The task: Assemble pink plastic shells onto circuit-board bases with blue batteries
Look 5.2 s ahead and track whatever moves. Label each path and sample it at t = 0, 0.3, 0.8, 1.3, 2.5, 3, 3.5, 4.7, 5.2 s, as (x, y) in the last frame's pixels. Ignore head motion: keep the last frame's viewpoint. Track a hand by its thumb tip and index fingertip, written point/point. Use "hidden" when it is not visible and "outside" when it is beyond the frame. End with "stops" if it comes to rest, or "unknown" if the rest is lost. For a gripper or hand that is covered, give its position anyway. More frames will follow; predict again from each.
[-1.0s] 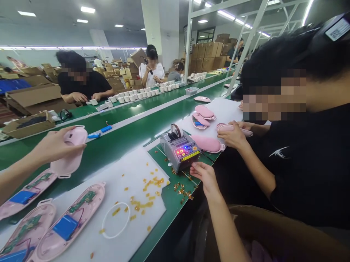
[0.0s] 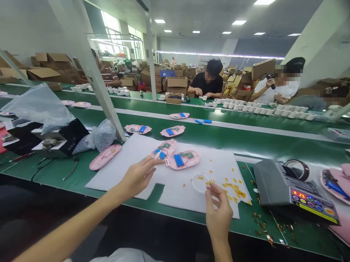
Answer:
pink base with circuit board and blue battery: (145, 153) (123, 165) stops
pink base with circuit board and blue battery: (183, 159) (183, 159) (173, 160) (144, 153) hidden hidden (143, 155) stops
pink base with circuit board and blue battery: (164, 151) (164, 151) (164, 151) (128, 146) hidden hidden (132, 145) stops
pink base with circuit board and blue battery: (173, 131) (173, 131) (173, 131) (185, 136) hidden hidden (187, 184) (174, 181) (174, 181)
pink shell cover with wire: hidden hidden hidden hidden outside outside outside (174, 164) (176, 165)
left hand: (152, 166)/(160, 160) (150, 159)/(152, 151) (174, 168)/(175, 154) (148, 159)/(147, 147) unknown
right hand: (207, 189)/(209, 184) (195, 182)/(202, 169) (192, 133)/(197, 131) (190, 130)/(194, 120) outside unknown

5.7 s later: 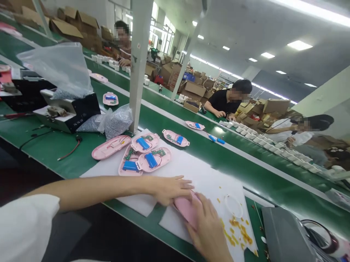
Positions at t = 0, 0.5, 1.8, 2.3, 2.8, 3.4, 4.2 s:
pink base with circuit board and blue battery: (186, 212) (215, 151) (232, 167) stops
pink base with circuit board and blue battery: (176, 138) (178, 139) (186, 196) (186, 220) (190, 205) (183, 209) (185, 208)
pink shell cover with wire: (188, 207) (216, 149) (233, 165) stops
left hand: (174, 196)/(194, 200) (187, 137)/(187, 136) (182, 210)/(181, 193) (191, 248)/(188, 221) (185, 218)/(195, 210) (167, 193)/(169, 198) (184, 186)/(187, 188)
right hand: (190, 218)/(189, 199) (215, 158)/(223, 150) unknown

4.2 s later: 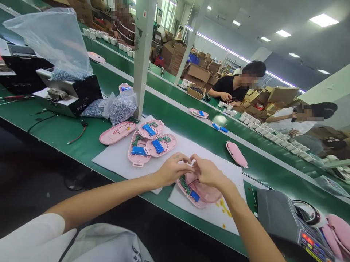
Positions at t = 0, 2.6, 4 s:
pink shell cover with wire: (203, 186) (196, 169) (192, 171)
small piece of amber tape: hidden (267, 216) (188, 167)
left hand: (191, 169)/(194, 171) (193, 166)/(187, 160) (185, 167)/(188, 161)
right hand: (199, 173)/(192, 164) (271, 220)/(265, 223) (195, 165)/(196, 164)

